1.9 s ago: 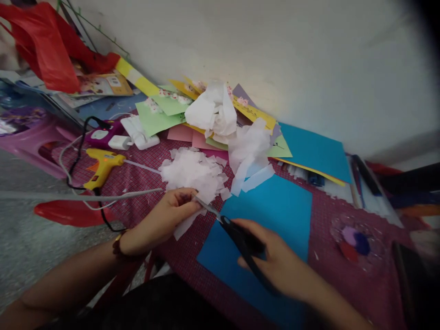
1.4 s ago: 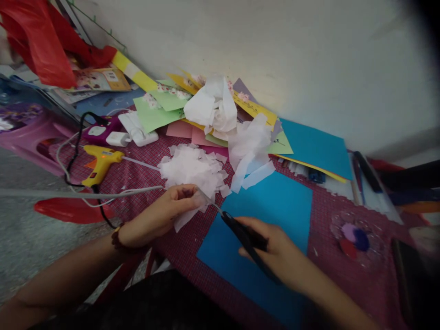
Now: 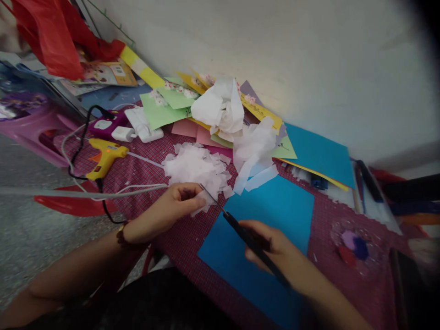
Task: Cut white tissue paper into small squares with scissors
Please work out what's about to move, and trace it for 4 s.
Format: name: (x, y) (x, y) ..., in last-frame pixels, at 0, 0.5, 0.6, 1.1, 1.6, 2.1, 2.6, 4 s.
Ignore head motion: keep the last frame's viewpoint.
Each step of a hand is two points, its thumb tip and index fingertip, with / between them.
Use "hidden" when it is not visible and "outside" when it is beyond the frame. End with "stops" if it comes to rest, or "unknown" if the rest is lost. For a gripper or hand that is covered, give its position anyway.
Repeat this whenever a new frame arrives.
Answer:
black-handled scissors: (241, 232) (238, 234) (236, 235) (235, 235) (236, 236) (292, 194) (295, 192) (291, 191)
white tissue strip: (200, 200) (191, 196) (194, 195) (197, 195) (196, 199) hidden hidden hidden
large white tissue sheet: (254, 146) (254, 146) (254, 146) (254, 146) (254, 146) (254, 146) (254, 146) (261, 137)
left hand: (208, 202)/(202, 208) (194, 194)/(187, 198) (197, 197)/(190, 199) (202, 204)/(192, 206) (199, 201)/(192, 205) (204, 180)/(206, 159) (254, 176)/(256, 167) (274, 114)/(274, 113)
right hand: (238, 254)/(229, 231) (243, 268)/(228, 226) (241, 269)/(226, 227) (235, 261)/(225, 232) (240, 267)/(229, 224) (303, 200)/(277, 192) (297, 191)/(284, 191) (296, 192)/(277, 189)

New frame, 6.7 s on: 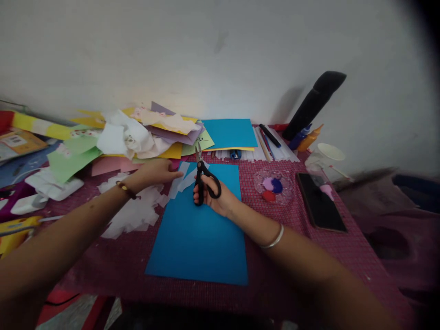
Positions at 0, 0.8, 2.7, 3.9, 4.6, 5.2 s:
black-handled scissors: (203, 174) (203, 175) (192, 179) (228, 192) (215, 198) (217, 198)
white tissue strip: (178, 181) (177, 179) (135, 181) hidden (193, 176) (193, 176)
right hand: (200, 174)/(198, 179) (199, 175)/(198, 181) (194, 182)/(188, 183) (230, 203)/(229, 188) (214, 209)/(219, 196) (216, 210)/(221, 198)

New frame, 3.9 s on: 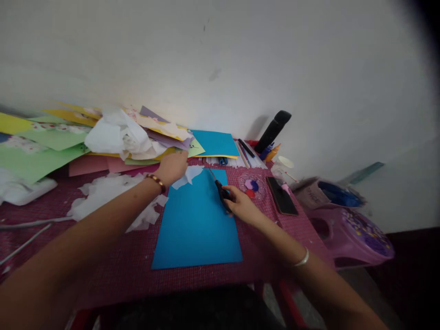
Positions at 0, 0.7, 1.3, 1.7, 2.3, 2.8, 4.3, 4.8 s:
black-handled scissors: (221, 191) (210, 196) (211, 196) (215, 194) (215, 194) (215, 192) (194, 198) (191, 200)
white tissue strip: hidden (189, 178) (189, 178) (189, 178) (185, 174) (177, 178) (167, 178) (165, 179)
right hand: (224, 200)/(221, 188) (210, 206)/(213, 195) (212, 207)/(215, 197) (216, 205)/(219, 193) (217, 206)/(218, 194) (218, 203)/(218, 187) (194, 213)/(189, 198) (190, 214)/(185, 198)

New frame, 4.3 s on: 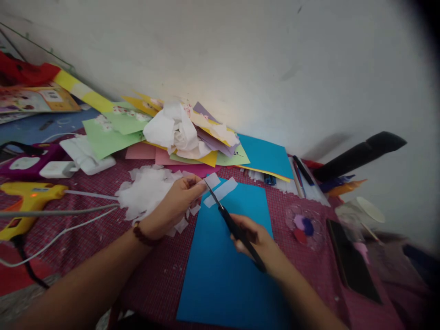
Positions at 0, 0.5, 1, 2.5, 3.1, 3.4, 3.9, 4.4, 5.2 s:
black-handled scissors: (230, 221) (227, 223) (213, 215) (221, 223) (218, 215) stops
white tissue strip: (206, 185) (203, 185) (184, 182) (192, 182) (192, 180) (194, 181) (197, 178) (197, 179) (189, 185)
left hand: (209, 184)/(201, 192) (207, 185)/(198, 191) (194, 176)/(183, 184) (192, 188)/(186, 195) (192, 186)/(192, 188) (191, 189)/(200, 173) (196, 184)/(202, 165) (195, 186)/(202, 169) (184, 190)/(178, 193)
right hand: (229, 243)/(223, 216) (223, 243)/(219, 215) (208, 232)/(207, 208) (214, 235)/(209, 210) (217, 231)/(214, 204) (217, 233)/(213, 207) (219, 231)/(212, 210) (216, 233)/(211, 212) (214, 228)/(212, 209)

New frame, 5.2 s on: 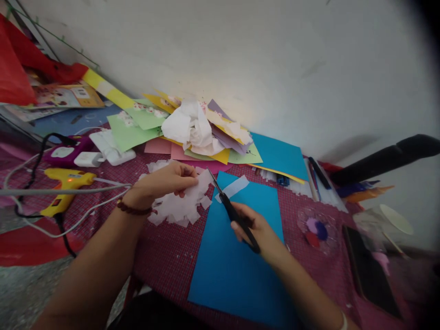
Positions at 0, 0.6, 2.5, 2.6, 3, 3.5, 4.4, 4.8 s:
black-handled scissors: (231, 209) (225, 214) (235, 206) (235, 207) (233, 208) (231, 212) (217, 232) (209, 227)
white tissue strip: (203, 180) (201, 172) (203, 185) (204, 185) (207, 188) (187, 165) (178, 188) (173, 190)
left hand: (199, 185)/(193, 186) (194, 177)/(188, 180) (200, 182)/(200, 184) unknown
right hand: (227, 222)/(224, 205) (229, 233)/(220, 213) (243, 220)/(229, 210) (244, 219)/(229, 210) (239, 219)/(229, 214) (239, 224)/(227, 217) (218, 249)/(210, 228) (205, 242)/(202, 224)

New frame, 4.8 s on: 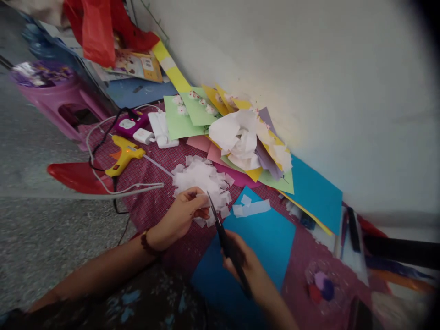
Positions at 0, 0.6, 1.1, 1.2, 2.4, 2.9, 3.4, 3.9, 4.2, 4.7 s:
black-handled scissors: (225, 241) (225, 240) (249, 254) (259, 261) (282, 261) (284, 260) (285, 260) (245, 272) (223, 262) (220, 252)
white tissue strip: (206, 197) (211, 197) (195, 175) hidden hidden hidden hidden hidden hidden hidden
white tissue strip: (252, 209) (252, 209) (252, 209) (252, 209) (252, 209) (252, 206) (277, 195) (217, 210) (191, 215) (194, 208)
left hand: (213, 198)/(204, 203) (217, 198)/(206, 204) (196, 177)/(193, 176) (206, 175)/(208, 167) (253, 200)/(251, 195) (262, 204)/(266, 202) (279, 187)/(281, 187) (226, 190)/(232, 191) (202, 203)/(208, 190) (199, 202)/(204, 189)
right hand: (221, 257)/(218, 232) (218, 251)/(215, 232) (266, 276)/(239, 254) (277, 284)/(249, 259) (295, 275)/(270, 253) (295, 273)/(273, 254) (296, 273)/(273, 254) (261, 309)/(238, 265) (230, 292)/(216, 256) (224, 281)/(214, 247)

